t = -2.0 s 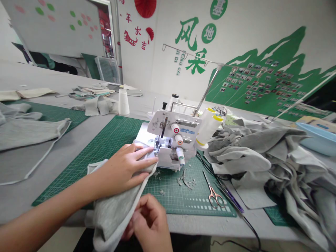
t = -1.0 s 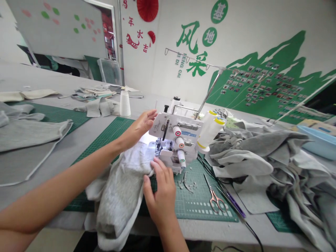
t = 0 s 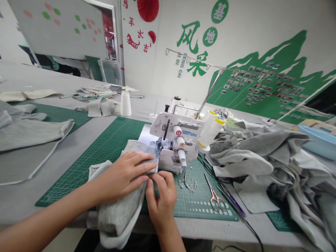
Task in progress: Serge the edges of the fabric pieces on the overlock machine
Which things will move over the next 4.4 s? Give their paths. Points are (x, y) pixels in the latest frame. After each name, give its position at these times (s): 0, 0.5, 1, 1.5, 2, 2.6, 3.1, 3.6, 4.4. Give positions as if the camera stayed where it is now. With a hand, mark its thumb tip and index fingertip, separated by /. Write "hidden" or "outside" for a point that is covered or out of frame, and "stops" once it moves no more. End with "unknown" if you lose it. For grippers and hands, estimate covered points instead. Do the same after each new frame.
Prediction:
light gray fabric piece: (122, 189) (124, 182) (124, 181) (124, 178) (124, 167) (125, 162) (128, 161) (128, 162) (131, 160)
left hand: (144, 175)/(157, 166) (138, 182)/(157, 169) (142, 179)/(158, 166) (147, 177)/(159, 162) (152, 186)/(160, 167) (153, 180)/(159, 161) (154, 191)/(159, 169) (159, 186)/(162, 165) (148, 191)/(151, 168)
right hand: (151, 182)/(147, 177) (142, 191)/(138, 199) (146, 189)/(144, 195) (144, 193)/(137, 195) (148, 190)/(147, 195) (144, 191)/(143, 194) (142, 194)/(135, 196) (152, 187)/(154, 190) (148, 195)/(145, 195)

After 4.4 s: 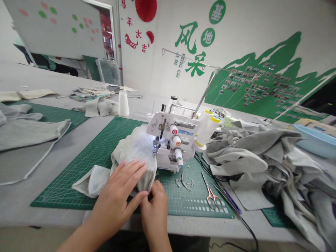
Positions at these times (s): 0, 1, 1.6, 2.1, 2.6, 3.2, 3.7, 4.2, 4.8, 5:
light gray fabric piece: (128, 160) (131, 168) (130, 170) (125, 162) (125, 163) (124, 160) (126, 161) (128, 161) (124, 177) (118, 175)
left hand: (144, 190)/(148, 167) (132, 176)/(144, 164) (133, 176)/(142, 163) (145, 186)/(153, 169) (146, 187)/(155, 170) (151, 179)/(156, 161) (151, 191)/(159, 171) (138, 187)/(146, 170) (84, 173)/(89, 169) (79, 166)/(84, 154)
right hand: (145, 193)/(141, 194) (150, 199)/(151, 199) (152, 187)/(152, 185) (143, 191)/(142, 195) (143, 193)/(139, 208) (142, 188)/(140, 194) (141, 183)/(139, 180) (152, 192)/(150, 194) (133, 197)/(134, 201) (125, 207)/(122, 215)

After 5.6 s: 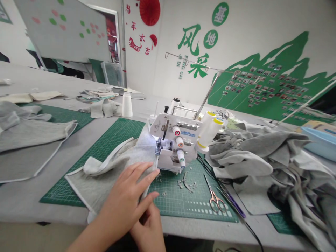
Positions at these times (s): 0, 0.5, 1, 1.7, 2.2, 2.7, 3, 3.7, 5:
light gray fabric piece: (118, 172) (119, 169) (118, 169) (119, 165) (120, 166) (122, 163) (123, 161) stops
left hand: (152, 188)/(158, 171) (154, 193)/(159, 171) (152, 188)/(159, 170) (157, 179)/(160, 160) (154, 189)/(160, 169) (156, 180)/(160, 160) (151, 191)/(159, 170) (148, 194)/(155, 172) (151, 186)/(157, 166)
right hand: (128, 207)/(127, 202) (150, 181)/(143, 187) (147, 190)/(148, 197) (148, 186)/(144, 197) (144, 191)/(140, 189) (150, 186)/(143, 201) (146, 182)/(138, 195) (147, 178)/(138, 191) (147, 180)/(140, 179)

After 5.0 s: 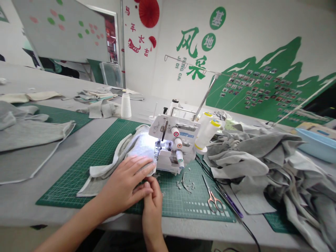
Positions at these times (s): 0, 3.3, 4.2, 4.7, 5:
light gray fabric piece: (122, 160) (124, 160) (122, 162) (123, 167) (122, 184)
left hand: (151, 187)/(156, 167) (143, 142)/(145, 138) (168, 111)/(170, 121) (157, 117)/(154, 120) (150, 160)/(156, 154)

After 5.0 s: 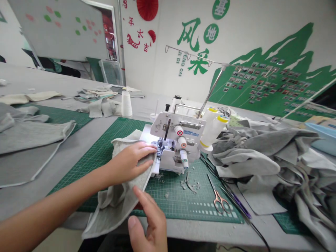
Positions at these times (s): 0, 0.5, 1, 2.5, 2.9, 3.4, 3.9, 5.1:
light gray fabric piece: (123, 188) (127, 185) (127, 186) (126, 178) (127, 176) (126, 175) (129, 167) (131, 163)
left hand: (152, 161)/(159, 154) (155, 178)/(161, 162) (149, 174)/(155, 160) (150, 182)/(159, 167) (151, 181)/(159, 166) (154, 178)/(160, 162) (153, 200)/(160, 175) (154, 203)/(160, 174)
right hand: (133, 219)/(137, 192) (149, 212)/(143, 203) (149, 183)/(151, 163) (147, 190)/(149, 185) (143, 197)/(143, 211) (144, 195)/(143, 210) (143, 199)/(140, 206) (140, 198)/(138, 211)

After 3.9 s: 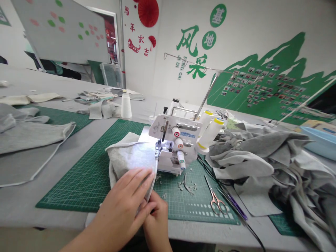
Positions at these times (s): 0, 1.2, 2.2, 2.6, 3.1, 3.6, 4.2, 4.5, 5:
light gray fabric piece: (128, 167) (129, 163) (128, 160) (129, 162) (129, 158) (131, 158) (132, 157) (132, 157) (132, 154)
left hand: (151, 198)/(158, 174) (152, 201)/(158, 174) (155, 187)/(158, 165) (152, 202)/(156, 172) (155, 190)/(157, 165) (150, 198)/(158, 172) (150, 200)/(158, 173) (150, 196)/(158, 170) (145, 193)/(155, 172)
right hand: (141, 198)/(138, 205) (138, 197)/(135, 210) (141, 201)/(137, 215) (138, 197)/(137, 211) (140, 201)/(138, 217) (142, 195)/(136, 212) (143, 188)/(138, 202) (144, 184)/(139, 200) (147, 179)/(139, 193)

